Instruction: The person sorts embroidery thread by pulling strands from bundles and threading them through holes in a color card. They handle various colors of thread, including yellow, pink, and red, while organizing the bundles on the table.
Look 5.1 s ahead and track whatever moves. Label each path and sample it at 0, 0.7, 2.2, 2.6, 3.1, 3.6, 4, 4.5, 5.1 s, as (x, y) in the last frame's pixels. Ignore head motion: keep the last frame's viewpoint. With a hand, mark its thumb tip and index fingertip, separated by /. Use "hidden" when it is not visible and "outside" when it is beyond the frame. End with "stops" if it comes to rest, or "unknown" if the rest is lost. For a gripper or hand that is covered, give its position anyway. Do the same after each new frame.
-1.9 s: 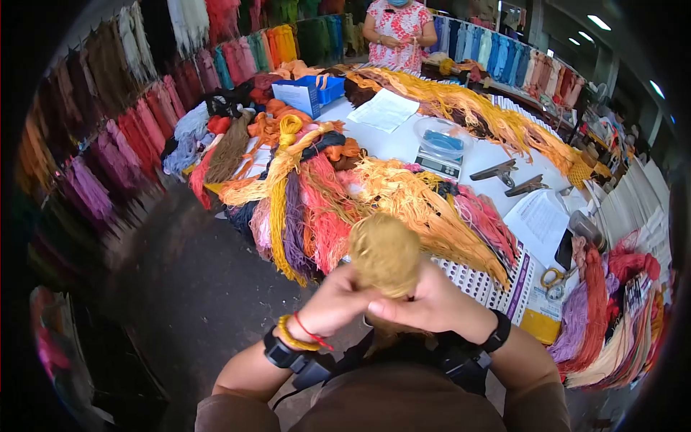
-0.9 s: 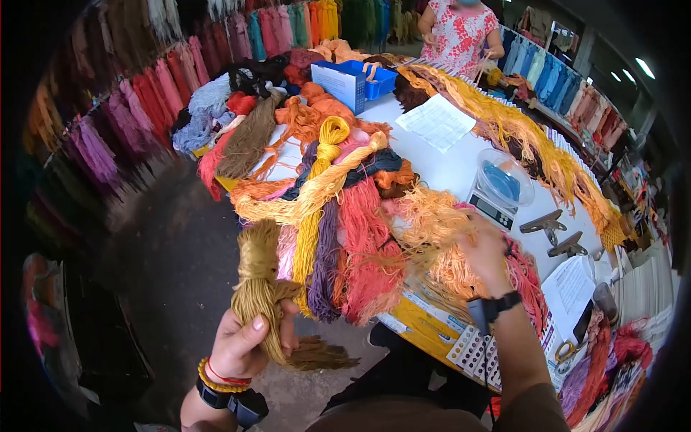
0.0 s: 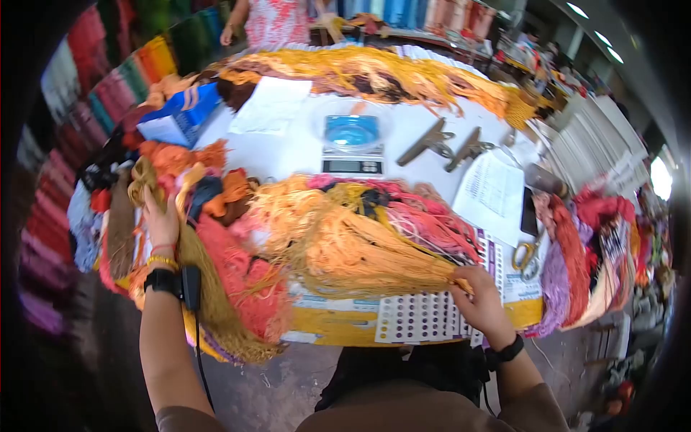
olive-gold thread skein: (205, 275) (208, 297) stops
coral-red thread skein: (570, 257) (570, 257) (628, 278) (453, 332) (411, 350) (399, 362) (391, 360) (389, 382) (426, 371)
color card with peach threads attached: (362, 254) (390, 265) stops
left hand: (164, 195)/(145, 187) (199, 232)/(180, 213) (335, 305)/(335, 306) (477, 389)/(487, 351) (429, 383)/(444, 365) (403, 390)/(408, 386) (385, 388)/(392, 376) (394, 393)/(396, 357) outside/(486, 360)
right hand: (458, 289)/(460, 277) (508, 294)/(512, 288) (639, 288)/(644, 283) (500, 369)/(518, 348) (450, 372)/(451, 351) (463, 377)/(455, 376) (464, 379)/(445, 381) (432, 397)/(430, 384) outside

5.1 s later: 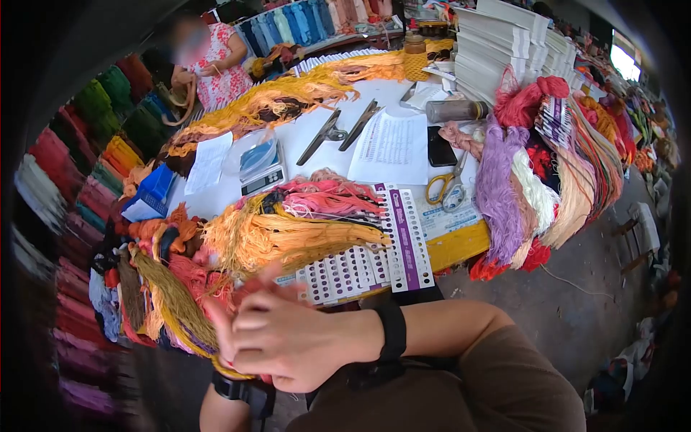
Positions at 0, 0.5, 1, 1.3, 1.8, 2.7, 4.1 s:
coral-red thread skein: (254, 294) (130, 253) (90, 267) (114, 310) (149, 360) (162, 382) (289, 319)
left hand: (188, 304)/(270, 272) (82, 227)/(101, 191) (30, 226)/(44, 196) unknown
right hand: (270, 370)/(252, 363) (217, 289)/(217, 284) (182, 305)/(182, 298) (236, 337)/(251, 334) (353, 323)/(358, 331) (407, 278)/(406, 276) (356, 241)/(356, 243)

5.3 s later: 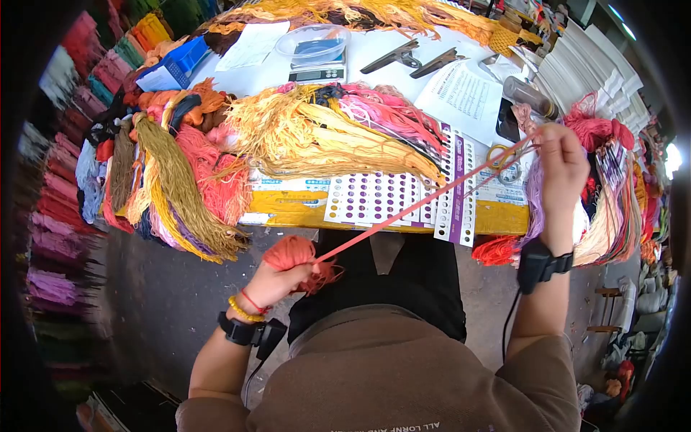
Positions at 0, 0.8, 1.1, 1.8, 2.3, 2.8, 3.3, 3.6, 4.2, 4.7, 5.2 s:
coral-red thread skein: (294, 257) (235, 271) (220, 281) (135, 339) (279, 270) (289, 228) (221, 247) (153, 273) (286, 229) (281, 212) (283, 214)
left hand: (312, 269)/(312, 268) (172, 261)/(180, 261) (129, 284)/(133, 280) (83, 297)/(83, 285) (271, 258)/(328, 221) (257, 172)/(300, 160) (183, 239)/(200, 242) (83, 259)/(94, 255) (260, 185)/(294, 172) (297, 196)/(311, 191) (302, 199)/(314, 197)
right hand: (547, 132)/(539, 131) (613, 148)/(612, 149) (623, 158)/(623, 159) (642, 124)/(639, 124) (190, 108)/(207, 107) (216, 91)/(224, 91) (400, 48)/(404, 55) (355, 106)/(358, 107) (312, 233)/(297, 208) (318, 213)/(318, 213) (321, 210)/(320, 212)

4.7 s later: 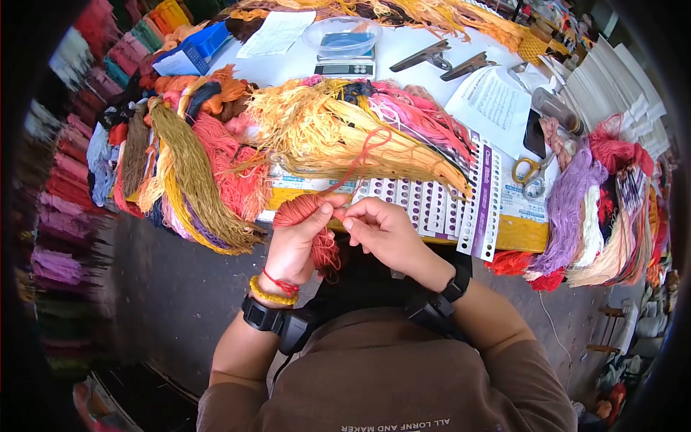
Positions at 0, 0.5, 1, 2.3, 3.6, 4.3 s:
coral-red thread skein: (307, 218) (308, 220) (309, 222) (192, 329) (326, 183) (318, 183)
left hand: (325, 204)/(339, 198) (331, 207)/(343, 205) (331, 208)/(341, 203) (178, 302)/(181, 311) (358, 179)/(361, 184) (343, 180)/(347, 181)
right hand: (346, 221)/(344, 220) (349, 219)/(347, 220) (349, 220)/(347, 220) (660, 155)/(657, 154) (372, 182)/(374, 180) (372, 187)/(375, 184)

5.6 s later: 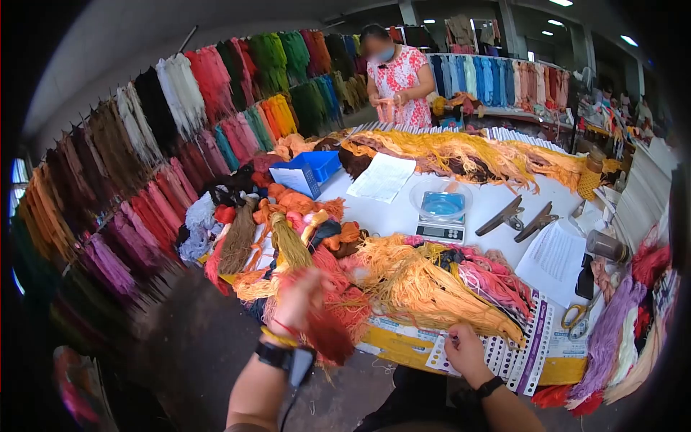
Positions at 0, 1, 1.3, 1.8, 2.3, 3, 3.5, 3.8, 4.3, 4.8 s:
coral-red thread skein: (322, 322) (419, 356) (419, 356) (415, 351) (414, 350) (332, 368) (251, 366) (332, 375) (427, 341) (434, 335)
left hand: (311, 269)/(322, 277) (427, 343)/(433, 344) (430, 342)/(435, 344) (431, 348)/(435, 338) (426, 345)/(435, 336) (286, 326)/(292, 326) (182, 318)/(185, 312) (331, 339)/(334, 344) (448, 334)/(448, 341) (455, 336)/(452, 340)
right hand: (448, 341)/(452, 333) (436, 352)/(433, 352) stops

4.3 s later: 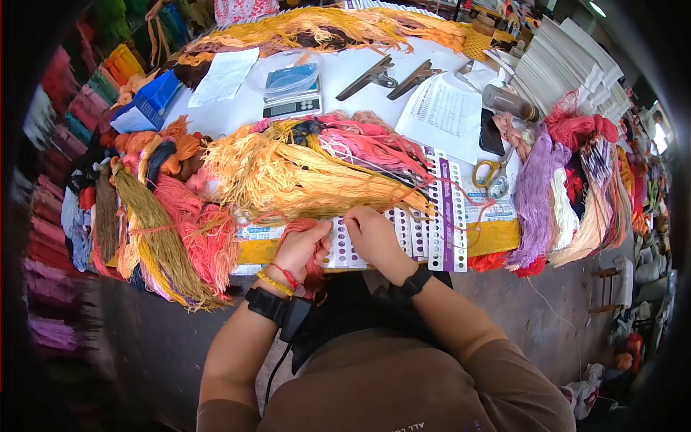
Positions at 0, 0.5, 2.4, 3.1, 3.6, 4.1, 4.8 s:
coral-red thread skein: (304, 240) (313, 229) hidden (339, 260) (329, 271) (303, 266) (287, 269)

